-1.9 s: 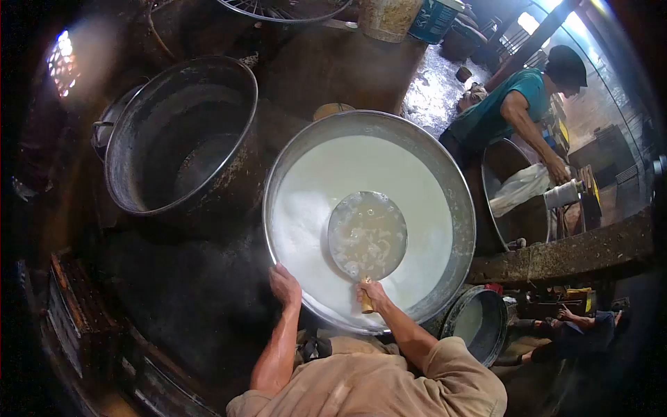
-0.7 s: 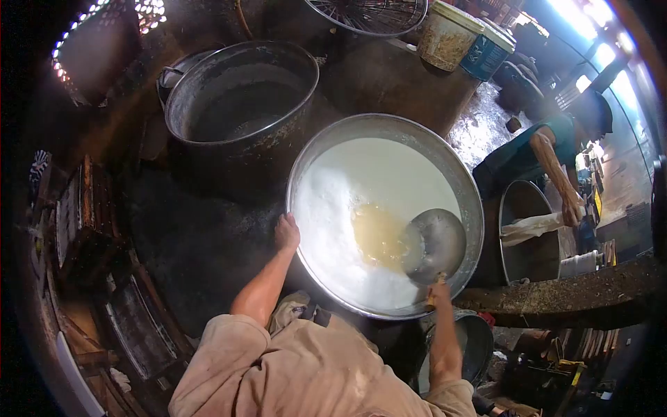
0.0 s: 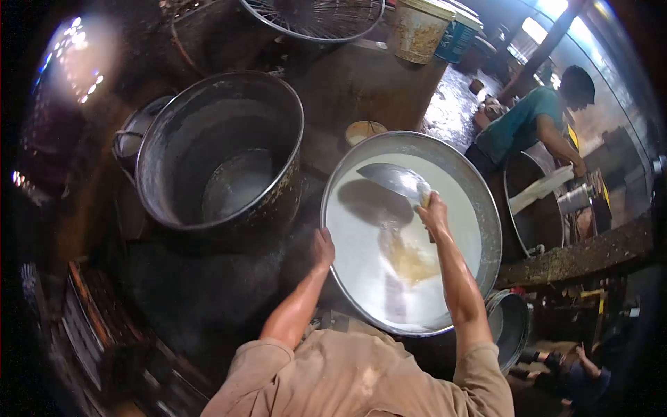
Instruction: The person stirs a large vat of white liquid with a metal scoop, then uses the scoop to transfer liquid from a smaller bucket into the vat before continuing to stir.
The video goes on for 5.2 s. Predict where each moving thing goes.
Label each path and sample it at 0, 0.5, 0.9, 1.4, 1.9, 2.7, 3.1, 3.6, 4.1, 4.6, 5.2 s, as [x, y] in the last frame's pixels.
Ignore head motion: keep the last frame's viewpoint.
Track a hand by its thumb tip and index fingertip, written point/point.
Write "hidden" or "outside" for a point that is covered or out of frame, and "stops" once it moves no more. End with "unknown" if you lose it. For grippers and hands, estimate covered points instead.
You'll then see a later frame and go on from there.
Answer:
round metal scoop with wooden handle: [396, 180] [370, 207] [388, 256] [429, 295] [475, 245] [390, 266] [374, 254] [373, 193] [385, 255] [427, 296] [464, 247]
left hand: [325, 226]/[322, 230] [331, 228]/[323, 231] [330, 228]/[321, 229] [327, 227]/[319, 229] [326, 249]/[317, 249] [324, 226]/[320, 224] [324, 221]/[321, 222] [328, 220]/[323, 223] [328, 220]/[323, 223] [327, 222]/[321, 224] [324, 239]/[312, 236]
right hand: [419, 205]/[428, 194] [392, 220]/[395, 217] [407, 263]/[412, 266] [456, 308]/[458, 302] [490, 270]/[493, 265] [407, 290]/[408, 289] [394, 289]/[398, 283] [393, 210]/[395, 209] [403, 264]/[405, 264] [453, 309]/[455, 307] [483, 270]/[485, 264]

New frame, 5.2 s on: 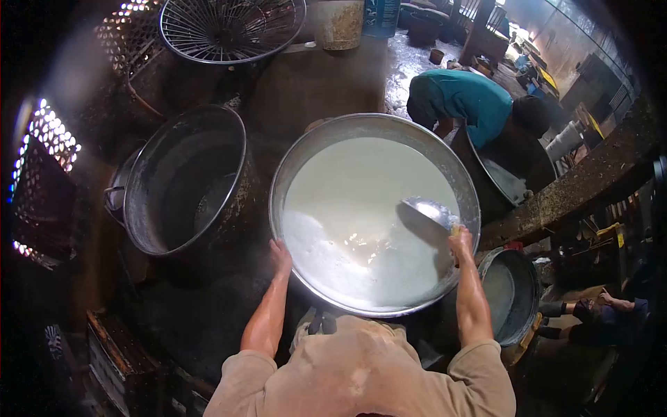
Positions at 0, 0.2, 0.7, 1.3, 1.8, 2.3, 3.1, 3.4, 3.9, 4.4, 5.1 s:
round metal scoop with wooden handle: [430, 213] [406, 226] [349, 247] [311, 186] [335, 214] [378, 266] [422, 216] [388, 235] [332, 246] [312, 180] [348, 236]
left hand: [279, 236]/[272, 237] [279, 236]/[272, 237] [275, 223]/[272, 225] [277, 217]/[279, 221] [280, 218]/[278, 221] [276, 217]/[275, 220] [280, 242]/[276, 240] [279, 241]/[277, 241] [277, 221]/[277, 220] stops
right hand: [458, 231]/[460, 225] [432, 244]/[432, 240] [372, 270]/[376, 266] [344, 210]/[349, 198] [353, 222]/[358, 221] [398, 278]/[400, 271] [441, 238]/[445, 234] [411, 251]/[414, 250] [355, 272]/[359, 267] [342, 206]/[349, 191] [368, 238]/[373, 242]

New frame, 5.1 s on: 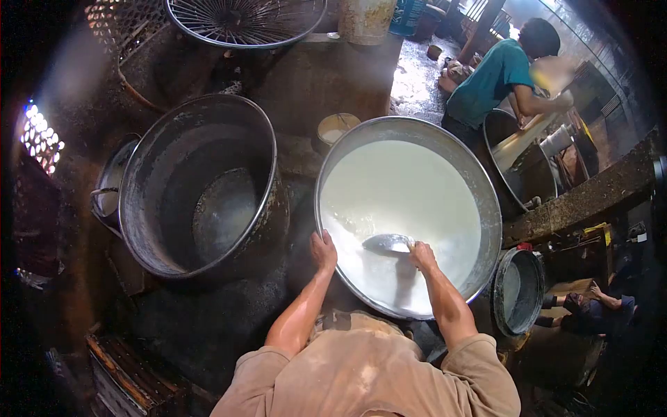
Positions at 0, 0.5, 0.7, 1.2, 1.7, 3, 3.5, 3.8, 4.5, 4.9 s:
round metal scoop with wooden handle: [389, 243] [427, 282] [449, 280] [457, 222] [405, 254] [378, 217] [411, 267] [435, 279] [449, 224] [413, 249]
left hand: [325, 228]/[320, 232] [322, 230]/[315, 231] [323, 236]/[315, 235] [327, 250]/[319, 251] [326, 251]/[319, 251] [327, 235]/[321, 238] [325, 235]/[319, 237] [325, 235]/[319, 238] [325, 242]/[317, 244] [326, 243]/[318, 243]
right hand: [410, 245]/[413, 248] [455, 292]/[455, 286] [483, 290]/[480, 278] [475, 242]/[475, 236] [428, 270]/[430, 266] [401, 225]/[404, 225] [431, 274]/[431, 271] [464, 290]/[464, 281] [470, 245]/[470, 239] [435, 267]/[435, 263]

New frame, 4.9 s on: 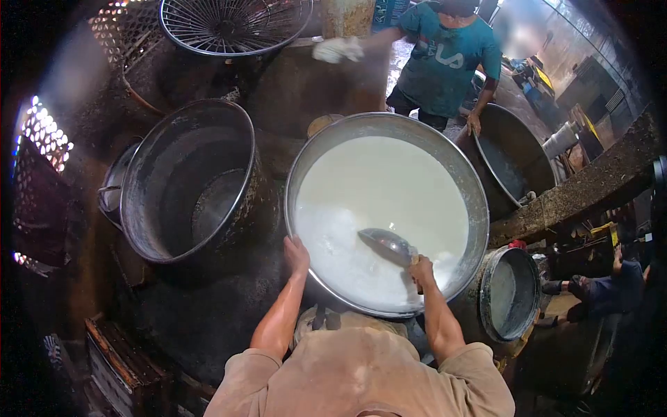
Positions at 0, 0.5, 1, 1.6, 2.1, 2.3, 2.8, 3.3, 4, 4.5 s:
round metal scoop with wooden handle: [389, 244] [344, 254] [337, 173] [364, 238] [404, 275] [423, 273] [439, 215] [385, 244] [339, 233] [344, 196]
right hand: [412, 263]/[412, 259] [373, 281]/[377, 272] [368, 192]/[374, 182] [387, 240]/[391, 244] [432, 281]/[435, 279] [460, 285]/[459, 275] [462, 236]/[465, 229] [410, 265]/[409, 261] [377, 264]/[382, 247] [370, 206]/[373, 205]

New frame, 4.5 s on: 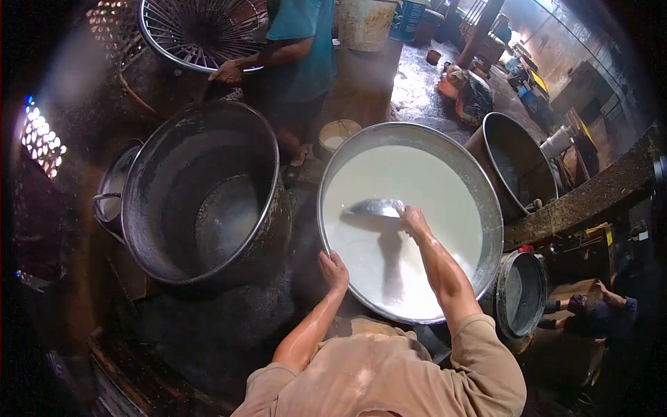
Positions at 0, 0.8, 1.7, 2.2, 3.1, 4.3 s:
round metal scoop with wooden handle: [375, 208] [427, 283] [445, 230] [403, 256] [375, 198] [438, 282]
right hand: [402, 218]/[404, 218] [451, 290]/[453, 285] [467, 248]/[467, 245] [426, 276]/[427, 271] [410, 221]/[412, 207] [469, 291]/[469, 284]

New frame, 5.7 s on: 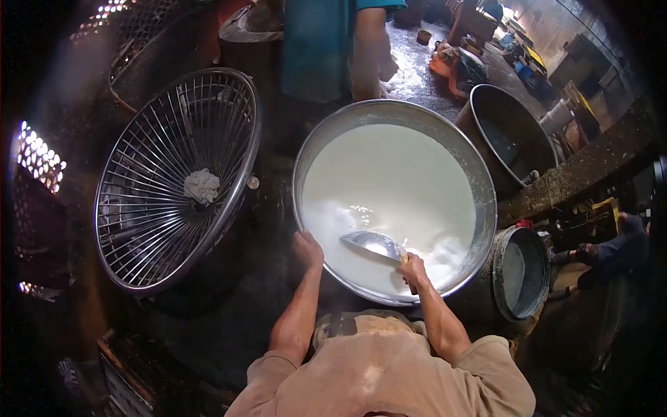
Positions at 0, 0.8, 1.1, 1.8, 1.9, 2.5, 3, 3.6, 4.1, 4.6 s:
round metal scoop with wooden handle: [374, 245] [539, 234] [540, 261] [488, 276] [488, 274] [501, 264] [527, 266] [484, 240] [391, 215] [396, 218]
left hand: [306, 229]/[303, 233] [304, 229]/[303, 232] [297, 231]/[292, 231] [367, 291]/[352, 302] [362, 292]/[347, 303] [355, 293]/[343, 301] [360, 291]/[348, 299] [327, 273]/[327, 277] [336, 275]/[334, 281] [337, 274]/[340, 282]
right hand: [401, 265]/[402, 259] [521, 278]/[522, 281] [537, 295]/[540, 296] [485, 296]/[485, 299] [466, 288]/[465, 289] [495, 292]/[496, 293] [534, 302]/[536, 302] [500, 288]/[503, 285] [401, 260]/[402, 259] [413, 257]/[415, 256]

